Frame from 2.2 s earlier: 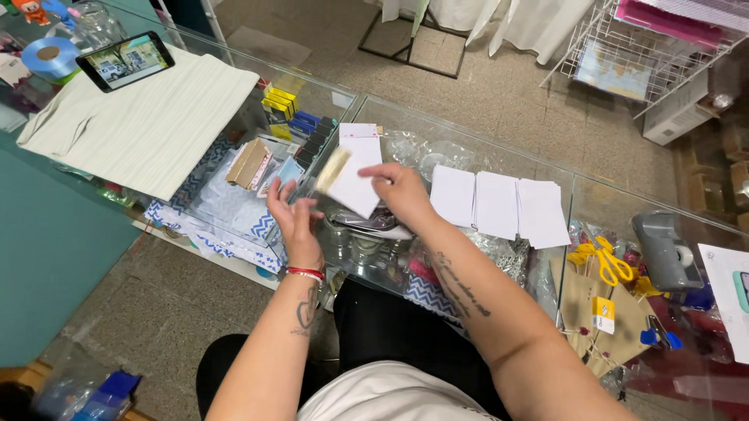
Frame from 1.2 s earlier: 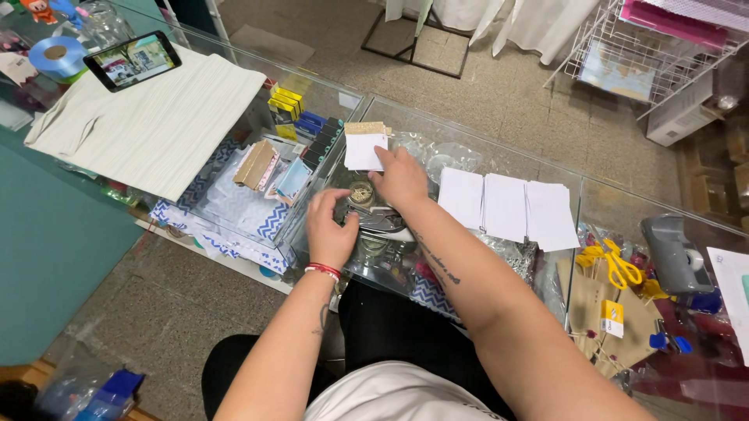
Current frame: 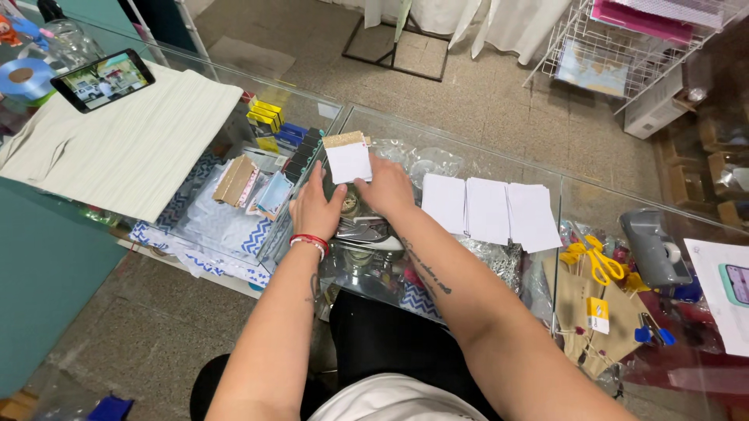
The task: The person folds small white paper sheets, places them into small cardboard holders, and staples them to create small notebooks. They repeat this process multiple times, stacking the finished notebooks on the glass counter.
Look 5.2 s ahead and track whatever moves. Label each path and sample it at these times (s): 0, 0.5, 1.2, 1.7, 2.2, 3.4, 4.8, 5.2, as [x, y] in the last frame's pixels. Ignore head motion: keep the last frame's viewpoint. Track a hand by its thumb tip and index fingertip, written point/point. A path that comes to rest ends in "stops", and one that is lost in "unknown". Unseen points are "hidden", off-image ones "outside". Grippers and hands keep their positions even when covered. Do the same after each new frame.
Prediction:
bundle of small white paper sheets: hidden hidden hidden hidden hidden hidden [398, 207] [362, 221]
left hand: [343, 188]/[318, 163] [338, 172]/[312, 142] [339, 177]/[312, 139] [334, 179]/[312, 140] [329, 188]/[317, 151] [357, 231]/[348, 208] [379, 215]/[392, 217] [367, 220]/[363, 212]
right hand: [357, 181]/[369, 157] [360, 167]/[377, 134] [360, 176]/[365, 137] [350, 184]/[362, 137] [349, 181]/[362, 135] [437, 235]/[431, 221] [417, 236]/[396, 229] [391, 250]/[393, 212]

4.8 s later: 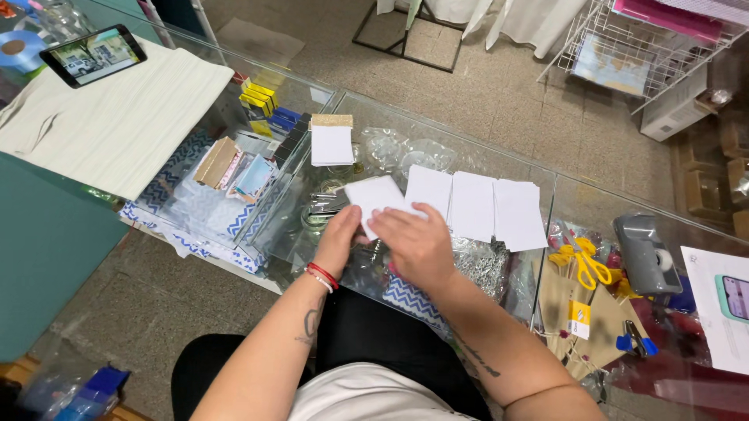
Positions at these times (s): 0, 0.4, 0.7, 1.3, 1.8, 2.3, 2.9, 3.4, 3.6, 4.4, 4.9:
bundle of small white paper sheets: [374, 201] [339, 213] [350, 222] [334, 220] [336, 221] [334, 222] [336, 224] [341, 225] [337, 223] [350, 217] [354, 224]
left hand: [357, 208]/[372, 210] [344, 212]/[342, 204] [358, 232]/[359, 215] [348, 222]/[339, 221] [349, 222]/[341, 221] [348, 222]/[341, 222] [349, 224]/[342, 223] [324, 196]/[342, 208] [342, 212]/[342, 212] [352, 229]/[339, 211] [347, 234]/[339, 215]
right hand: [389, 232]/[367, 224] [361, 245]/[365, 206] [362, 246]/[370, 199] [408, 222]/[411, 203] [413, 223]/[412, 206] [414, 223]/[412, 208] [421, 216]/[413, 205] [346, 251]/[331, 240] [327, 278]/[325, 251] [364, 237]/[370, 200] [374, 229]/[368, 218]

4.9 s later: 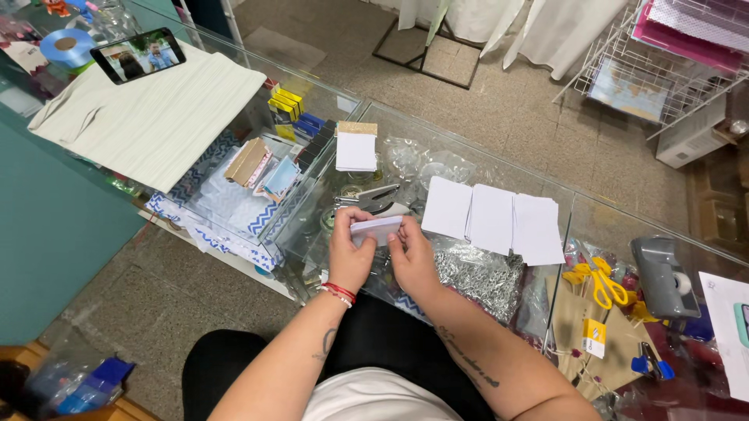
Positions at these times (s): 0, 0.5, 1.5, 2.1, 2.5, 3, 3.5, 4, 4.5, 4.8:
bundle of small white paper sheets: [377, 228] [374, 226] [360, 222] [357, 221] [360, 221] [364, 228] [362, 231] [368, 230] [364, 204] [376, 199]
light blue cardboard holder: [281, 177] [281, 177] [281, 177] [284, 172] [333, 180] [363, 205] [364, 206] [369, 208] [376, 220] [366, 227]
left hand: [370, 237]/[364, 218] [367, 238]/[362, 218] [294, 216]/[295, 201] [273, 183]/[268, 168] [311, 177]/[317, 165] [340, 201]/[347, 196] [348, 202]/[352, 191] [356, 214]/[357, 204] [364, 223]/[367, 213] [341, 222]/[357, 213]
right hand: [396, 235]/[391, 224] [389, 237]/[383, 230] [375, 227]/[367, 222] [374, 227]/[365, 223] [379, 225]/[369, 220] [379, 226]/[370, 219] [379, 226]/[368, 218] [381, 225]/[371, 216] [401, 214]/[369, 223] [382, 219]/[374, 217]

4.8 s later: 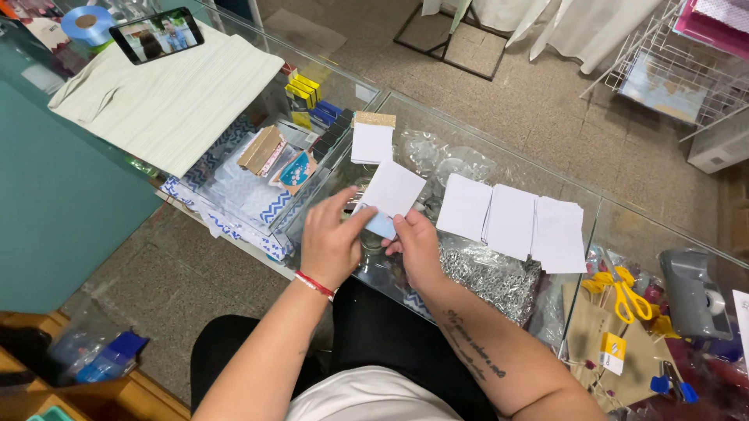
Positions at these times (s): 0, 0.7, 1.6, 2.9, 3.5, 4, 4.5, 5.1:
bundle of small white paper sheets: [391, 195] [381, 202] [397, 231] [321, 168] [335, 175] [349, 175] [350, 172] [338, 174]
light blue cardboard holder: [379, 223] [373, 228] [379, 256] [337, 191] [359, 195] [373, 196] [369, 197] [344, 203]
metal plier stapler: [357, 199] [357, 199] [357, 199] [360, 216] [364, 226] [382, 218] [379, 223] [363, 229]
left hand: [353, 218]/[370, 209] [370, 219]/[371, 217] [384, 239]/[388, 239] [317, 189]/[319, 182] [339, 197]/[341, 187] [353, 201]/[353, 192] [359, 201]/[358, 200] [339, 201]/[334, 201]
right hand: [396, 215]/[388, 213] [402, 212]/[392, 211] [381, 230]/[373, 216] [362, 225]/[384, 192] [363, 230]/[381, 215] [378, 220]/[398, 226] [373, 228]/[389, 217] [360, 244]/[381, 210]

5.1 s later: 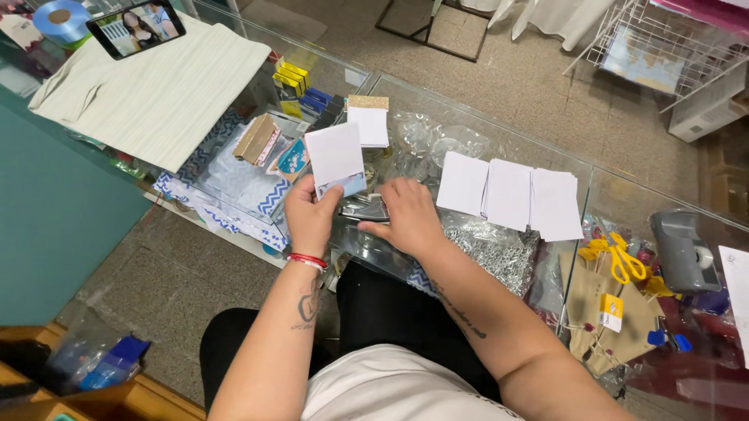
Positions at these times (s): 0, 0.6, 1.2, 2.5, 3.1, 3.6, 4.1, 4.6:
bundle of small white paper sheets: [336, 158] [349, 168] [384, 181] [366, 123] stops
light blue cardboard holder: [344, 186] [326, 176] [368, 184] [365, 98] stops
metal plier stapler: [366, 209] [367, 208] [374, 189] stops
left hand: [339, 186]/[334, 186] [334, 187]/[329, 183] [355, 187]/[371, 180] [370, 201]/[364, 187] [377, 202]/[373, 176] [394, 210]/[395, 198] [413, 207]/[424, 211] [395, 203]/[392, 192]
right hand: [362, 227]/[380, 192] [362, 229]/[379, 193] [398, 193]/[404, 159] [378, 133]/[391, 124] [454, 210]/[453, 193] [458, 201]/[454, 200] [461, 200]/[454, 189] [414, 230]/[407, 213]

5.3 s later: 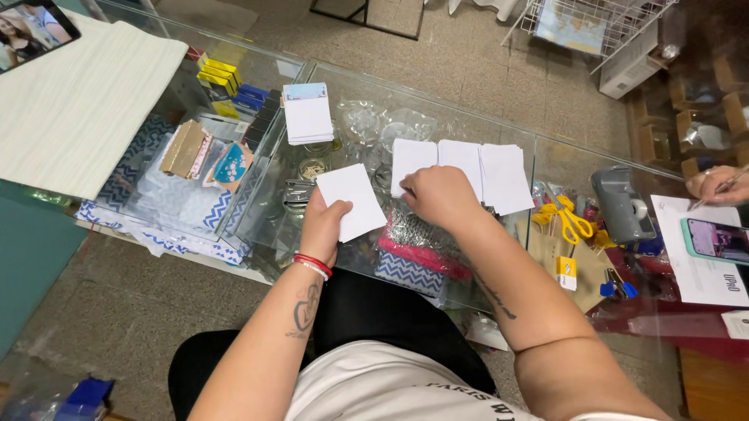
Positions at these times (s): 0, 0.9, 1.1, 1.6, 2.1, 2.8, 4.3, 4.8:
bundle of small white paper sheets: [351, 201] [354, 201] [354, 201] [355, 202] [358, 204] [357, 198] [352, 210] [329, 206]
left hand: [353, 205]/[340, 182] [354, 205]/[343, 181] [354, 206]/[343, 181] [353, 207]/[342, 181] [343, 189]/[346, 186] [353, 205]/[347, 191] [344, 220]/[353, 209] [317, 212]/[319, 202]
right hand: [409, 197]/[409, 192] [412, 191]/[410, 192] [412, 191]/[409, 191] [409, 192]/[403, 182] [410, 176]/[401, 162] [372, 220]/[395, 169] [368, 220]/[368, 187] [347, 214]/[351, 220]

